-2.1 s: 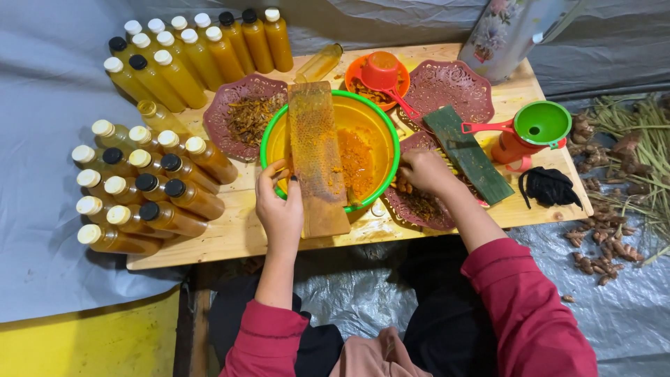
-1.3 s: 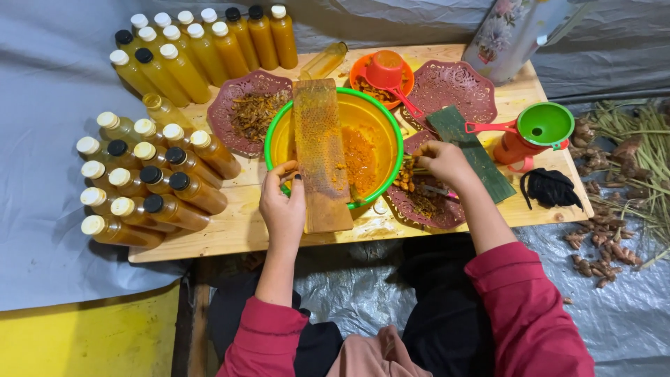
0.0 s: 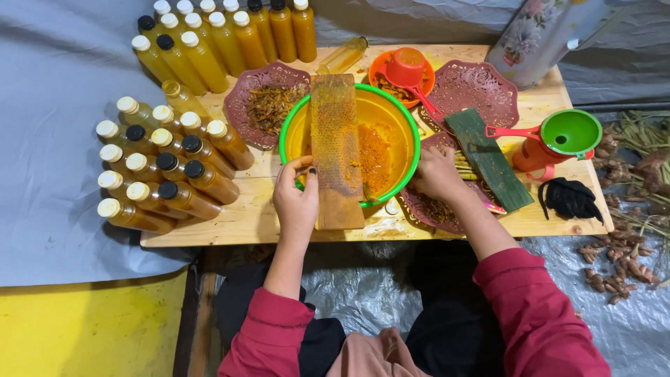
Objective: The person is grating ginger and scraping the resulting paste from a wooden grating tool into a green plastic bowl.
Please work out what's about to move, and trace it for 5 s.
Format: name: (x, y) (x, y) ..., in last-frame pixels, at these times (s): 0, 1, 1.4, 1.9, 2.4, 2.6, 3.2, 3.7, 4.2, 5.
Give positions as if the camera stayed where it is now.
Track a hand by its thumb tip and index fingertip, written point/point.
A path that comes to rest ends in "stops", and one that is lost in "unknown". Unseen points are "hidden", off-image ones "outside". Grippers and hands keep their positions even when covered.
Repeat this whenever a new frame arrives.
small piece of ginger root: hidden hidden (440, 151) (348, 172) (366, 155) (359, 164) (356, 164) (351, 176) (353, 178) (353, 160)
left hand: (312, 173)/(311, 159) (314, 175)/(313, 163) (316, 182)/(306, 166) (318, 206)/(311, 219) (337, 212)/(332, 222) (348, 211)/(346, 219) stops
right hand: (407, 181)/(411, 167) (407, 175)/(416, 167) (441, 152)/(440, 145) (351, 178)/(348, 168) (370, 160)/(371, 153) (362, 167)/(362, 163) (361, 169)/(366, 166) (361, 182)/(363, 182) (363, 184)/(359, 183) (361, 162)/(365, 163)

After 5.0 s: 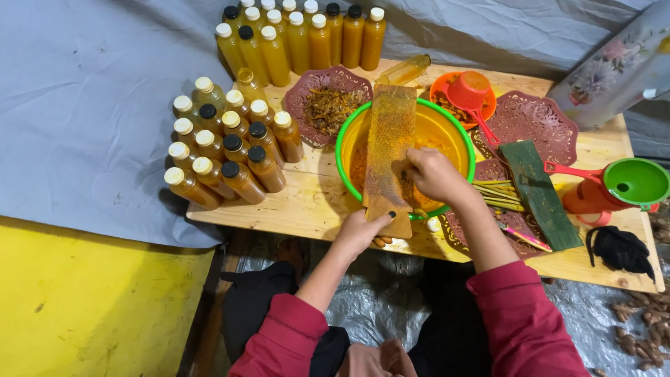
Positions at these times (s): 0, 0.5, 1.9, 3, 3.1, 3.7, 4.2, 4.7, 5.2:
small piece of ginger root: (403, 167) (398, 169) (403, 176) (400, 163) (398, 161) (409, 162) (403, 169) (401, 171) (399, 184)
right hand: (410, 170)/(415, 172) (404, 176)/(405, 175) (412, 186)/(416, 186) (404, 171)/(407, 171) (401, 164)/(406, 165) (412, 167)/(412, 166) (407, 170)/(408, 171) (405, 173)/(409, 174) (406, 196)/(408, 191)

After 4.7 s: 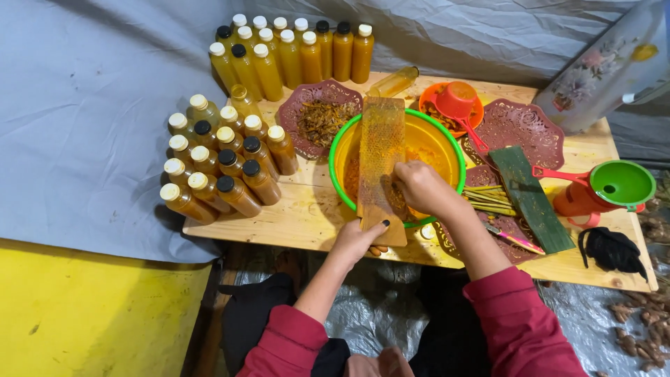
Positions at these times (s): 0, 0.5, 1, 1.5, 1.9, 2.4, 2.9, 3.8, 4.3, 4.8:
small piece of ginger root: (394, 179) (391, 192) (392, 191) (391, 184) (398, 167) (397, 179) (396, 174) (392, 165) stops
right hand: (397, 181)/(401, 182) (399, 203)/(401, 198) (400, 200)/(403, 199) (398, 189)/(401, 189) (401, 173)/(401, 167) (398, 187)/(400, 183) (397, 177)/(402, 177) (393, 170)/(398, 167) stops

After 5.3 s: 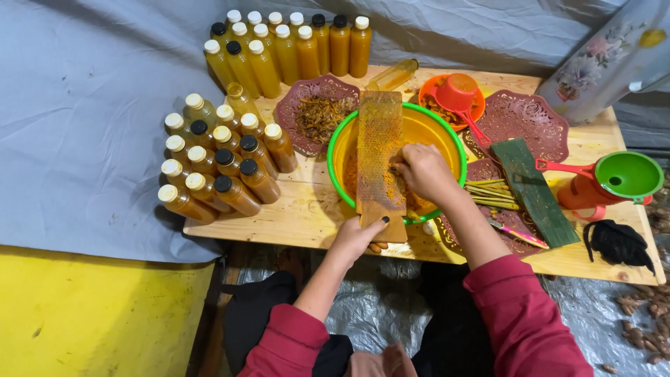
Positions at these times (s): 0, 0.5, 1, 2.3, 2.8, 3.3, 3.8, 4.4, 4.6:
small piece of ginger root: (396, 161) (394, 160) (394, 164) (392, 169) (398, 170) (397, 176) (400, 183) (397, 185) (398, 188)
right hand: (396, 169)/(401, 164) (396, 165)/(400, 162) (396, 170)/(404, 166) (394, 175)/(402, 172) (397, 177)/(407, 174) (403, 181)/(399, 174) (406, 184)/(406, 175) (402, 189)/(406, 187) (402, 195)/(407, 189)

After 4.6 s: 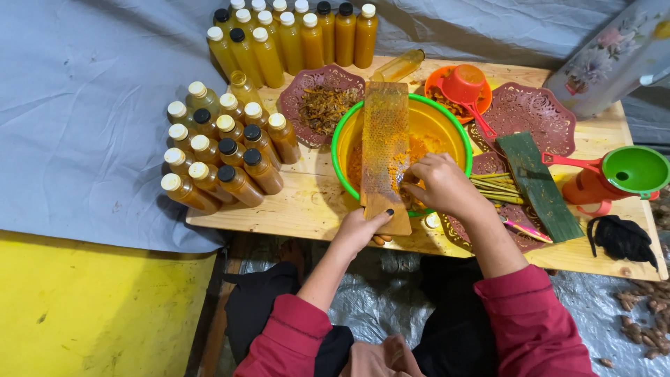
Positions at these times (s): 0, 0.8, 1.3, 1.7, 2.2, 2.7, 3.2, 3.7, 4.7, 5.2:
small piece of ginger root: (403, 181) (403, 161) (399, 166) (398, 179) (402, 158) (397, 160) (399, 160) (398, 161) (403, 176) (404, 176)
right hand: (407, 188)/(412, 182) (404, 166)/(409, 161) (400, 172)/(403, 169) (398, 185)/(404, 182) (404, 162)/(407, 160) (399, 163)/(401, 162) (402, 162)/(403, 162) (402, 166)/(403, 165) (410, 181)/(408, 176) (408, 177)/(408, 174)

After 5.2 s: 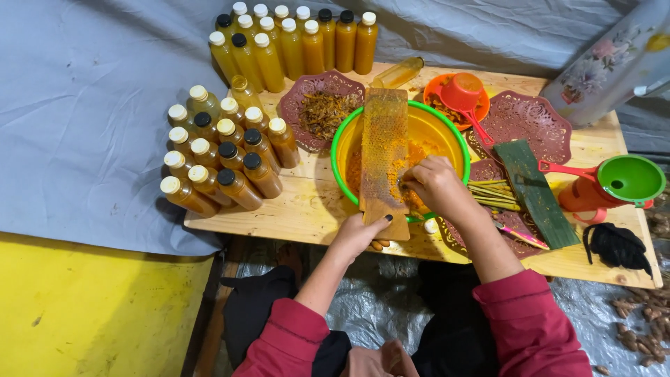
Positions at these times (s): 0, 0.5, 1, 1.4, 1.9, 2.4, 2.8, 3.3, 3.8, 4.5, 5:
small piece of ginger root: (402, 182) (399, 183) (398, 186) (397, 180) (398, 182) (393, 188) (397, 178) (395, 177) (397, 180) (398, 180) (408, 165)
right hand: (406, 183)/(407, 180) (403, 184)/(406, 187) (404, 187)/(405, 189) (401, 182)/(405, 185) (402, 187)/(406, 189) (399, 191)/(405, 193) (398, 181)/(403, 183) (399, 180)/(404, 182) (402, 182)/(402, 184) (401, 184)/(405, 185) (414, 172)/(417, 168)

